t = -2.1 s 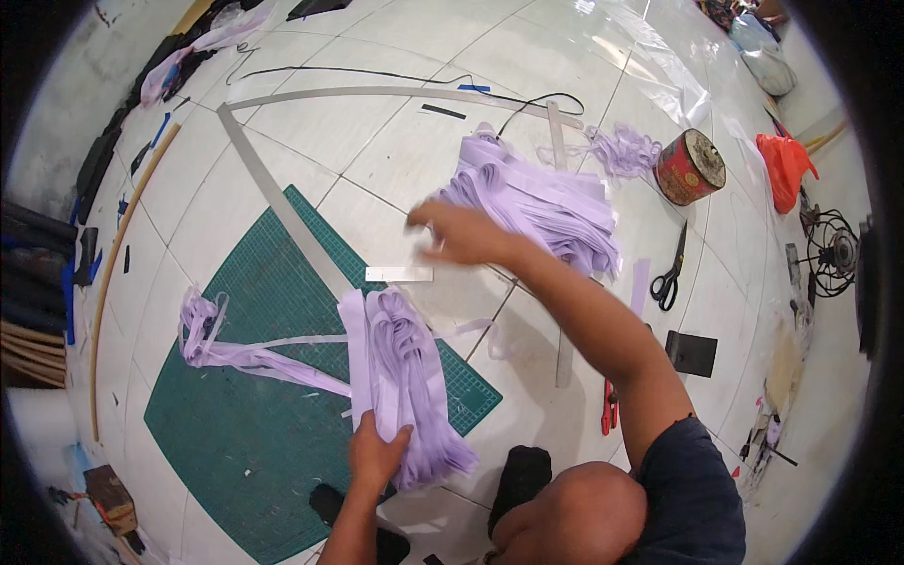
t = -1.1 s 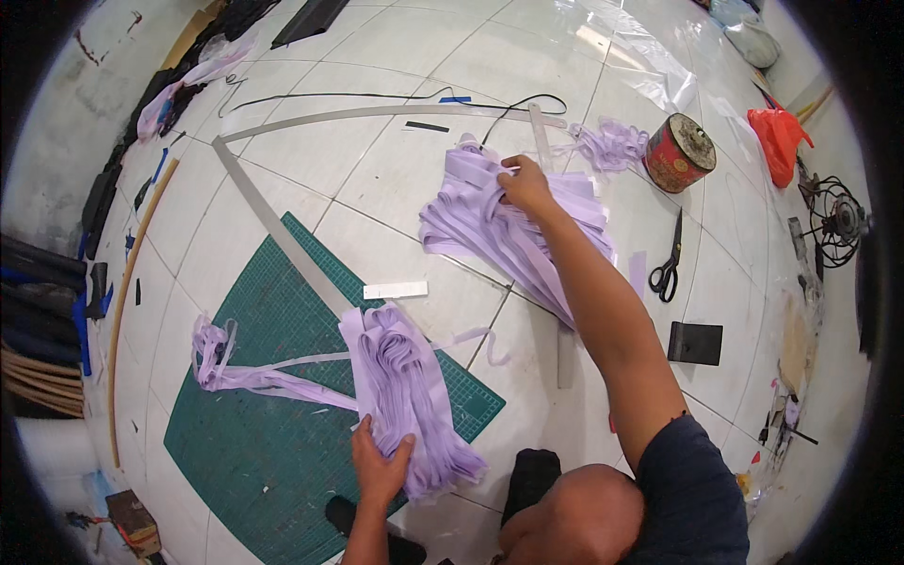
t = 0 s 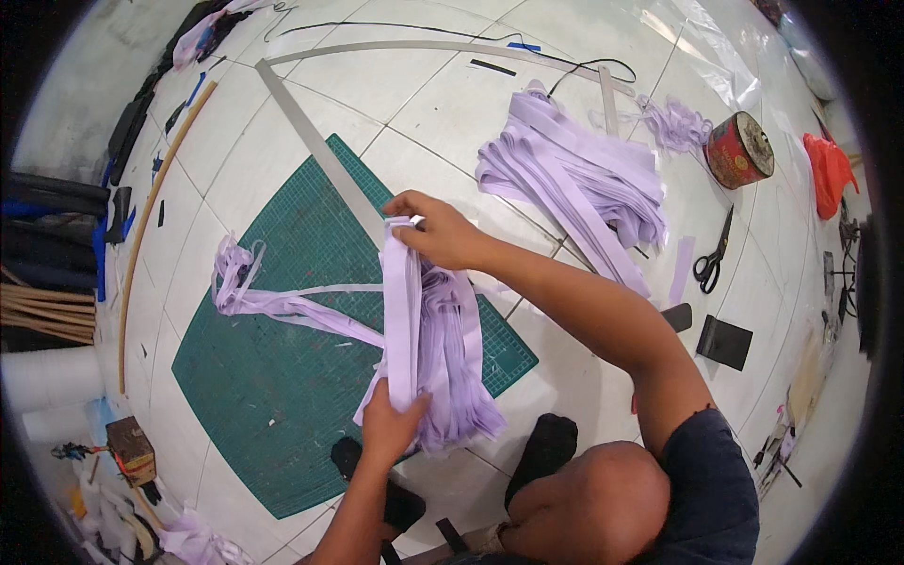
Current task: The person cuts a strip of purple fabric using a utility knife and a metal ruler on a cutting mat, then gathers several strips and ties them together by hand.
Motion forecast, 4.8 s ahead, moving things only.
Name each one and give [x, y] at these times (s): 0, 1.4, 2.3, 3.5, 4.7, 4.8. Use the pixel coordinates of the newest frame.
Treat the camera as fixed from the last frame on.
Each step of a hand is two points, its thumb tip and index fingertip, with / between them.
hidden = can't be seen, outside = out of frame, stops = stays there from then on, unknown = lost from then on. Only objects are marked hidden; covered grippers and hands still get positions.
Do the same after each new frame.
thin purple fabric tie strip: [346, 288] [491, 320] [499, 322] stops
bunch of folded purple fabric strips: [403, 311] [395, 327] [395, 327] [395, 327] hidden hidden
bunch of folded purple fabric strips: [576, 212] [576, 212] [576, 212] [601, 237] [405, 310] [401, 314]
left hand: [426, 397]/[404, 385] [360, 357]/[364, 339] [249, 357]/[233, 349] [510, 331]/[481, 273] [421, 398]/[395, 388] [420, 400]/[389, 387]
right hand: [397, 232]/[392, 210] [521, 324]/[516, 316] [521, 249]/[517, 239] [621, 218]/[614, 183] [456, 163]/[464, 143] [462, 158]/[479, 135]

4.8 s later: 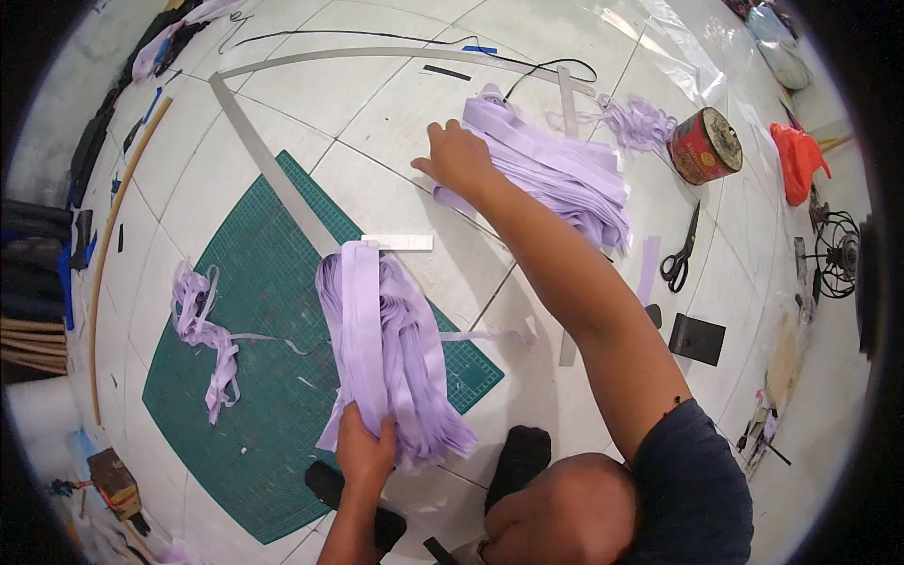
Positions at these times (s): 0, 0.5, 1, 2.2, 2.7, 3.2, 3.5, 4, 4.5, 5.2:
bunch of folded purple fabric strips: [537, 177] [515, 195] [569, 251] [362, 340] [368, 343] [367, 341] [363, 339] [371, 345] hidden hidden
bunch of folded purple fabric strips: [565, 153] [565, 153] [565, 153] [571, 151] [543, 140] [572, 151] [544, 122] [664, 108] [265, 376] [367, 335]
left hand: [390, 419]/[357, 407] [387, 414]/[339, 397] [541, 357]/[486, 265] [384, 431]/[348, 413] [374, 431]/[343, 411] [371, 428]/[341, 411] [355, 419]/[325, 405] [363, 336]/[332, 304] [405, 436]/[377, 369] [393, 407]/[353, 388]
right hand: [420, 166]/[437, 141] [471, 138]/[476, 128] [603, 243]/[570, 174] [481, 115]/[483, 99] [528, 88]/[533, 88] [484, 110]/[506, 97] [531, 77]/[542, 71] [708, 60]/[708, 48] [207, 454]/[171, 340] [395, 160]/[421, 119]

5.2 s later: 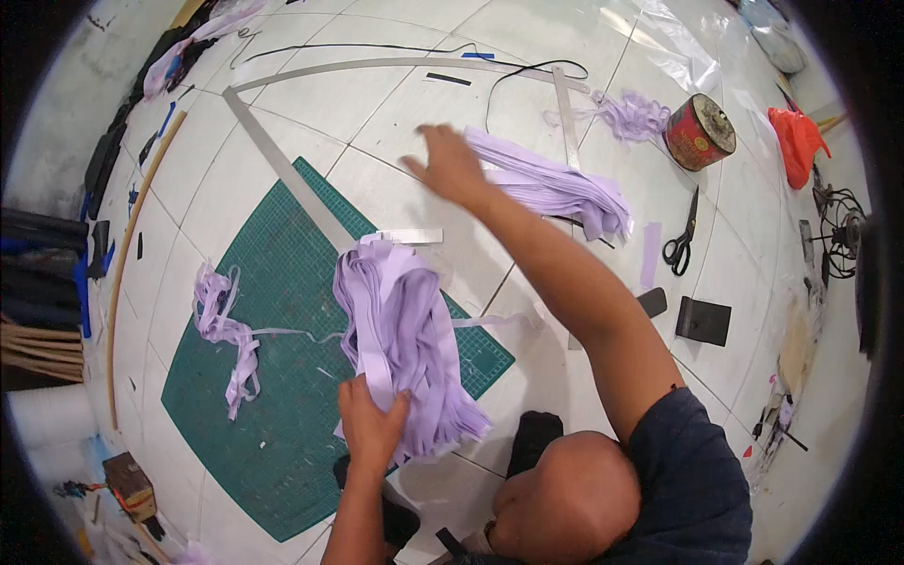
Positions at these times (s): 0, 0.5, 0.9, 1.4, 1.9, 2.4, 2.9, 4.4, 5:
thin purple fabric tie strip: [475, 322] [475, 322] [475, 322] [475, 322] [475, 322] [475, 322] [475, 322] [469, 338] [467, 342]
bunch of folded purple fabric strips: [551, 186] [547, 193] [545, 194] [552, 198] [611, 160] [491, 141] [381, 310] hidden hidden
left hand: [405, 396]/[366, 379] [395, 395]/[352, 372] [380, 388]/[352, 367] [376, 378]/[363, 363] [492, 249]/[457, 191] [554, 276]/[520, 236] [405, 384]/[362, 361] [323, 347]/[320, 344] [310, 361]/[306, 356]
right hand: [398, 164]/[420, 125] [436, 217]/[440, 157] [458, 209]/[450, 180] [456, 211]/[454, 183] [639, 103]/[630, 75] [635, 29]/[586, 1] [378, 250]/[370, 220] [472, 345]/[479, 340] [471, 347]/[480, 343]

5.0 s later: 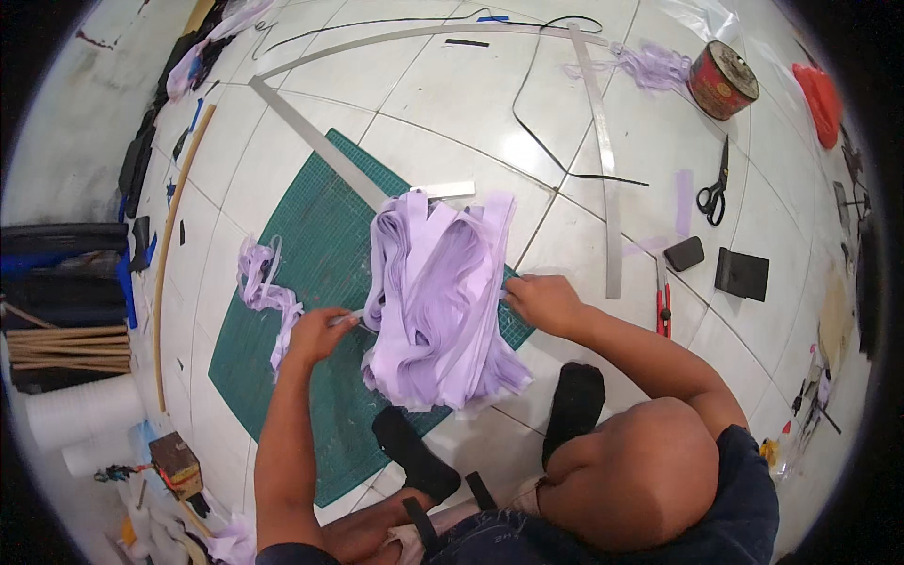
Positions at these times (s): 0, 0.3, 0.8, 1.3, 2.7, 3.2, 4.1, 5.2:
large bundle of purple fabric strips: [439, 299] [439, 299] [452, 296] [489, 313] [492, 302] [494, 302] [504, 309] [505, 302]
thin purple fabric tie strip: [504, 294] [504, 296] [436, 297] [466, 301] [502, 302] [501, 303] [493, 305] [498, 292]
left hand: [349, 320]/[346, 317] [354, 315]/[346, 314] [412, 289]/[421, 291] [476, 311]/[479, 319] [496, 313]/[506, 316] [466, 324]/[461, 329] [483, 304]/[481, 301] [474, 301]/[467, 304]
right hand: [508, 299]/[516, 294] [524, 305]/[525, 300] [475, 319]/[470, 312] [448, 293]/[453, 283] [518, 318]/[518, 307] [532, 289]/[544, 281] [504, 318]/[494, 307] [539, 287]/[547, 283]

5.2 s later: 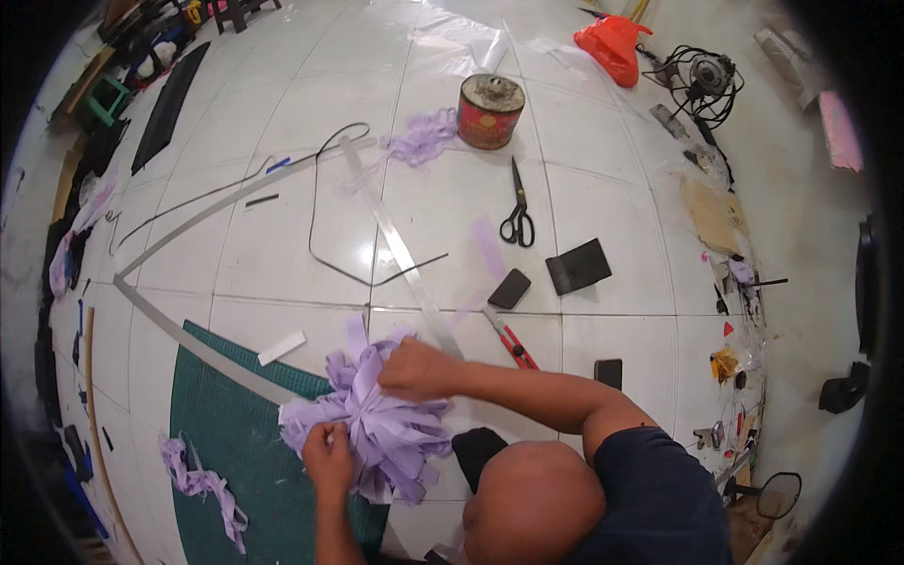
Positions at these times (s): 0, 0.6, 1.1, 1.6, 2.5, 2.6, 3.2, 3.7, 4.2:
large bundle of purple fabric strips: [367, 417] [360, 426] [360, 426] [360, 426] [361, 427] [355, 427] [369, 432] [553, 33] [608, 114]
tangle of purple fabric scraps: [202, 483] [202, 483] [202, 483] [202, 483] [205, 467] [196, 465] [176, 369] [175, 362] [166, 346]
thin purple fabric tie strip: [356, 412] [314, 427] [288, 421] [173, 426] hidden hidden hidden hidden hidden
black scissors: [518, 212] [532, 213] [430, 371] [462, 357] [455, 379] stops
left hand: [343, 426]/[342, 430] [294, 434]/[291, 428] [248, 423]/[247, 421] [141, 427]/[138, 430] [181, 461]/[171, 449] [164, 452]/[153, 443] [196, 458]/[179, 440] [203, 469]/[185, 453] [175, 395]/[170, 395]
right hand: [392, 391]/[396, 385] [520, 222]/[532, 228] [474, 405]/[468, 353] [473, 393]/[497, 377] [409, 424]/[363, 376] [403, 425]/[348, 382] [391, 425]/[351, 397] [609, 32]/outside [613, 265]/[622, 263]

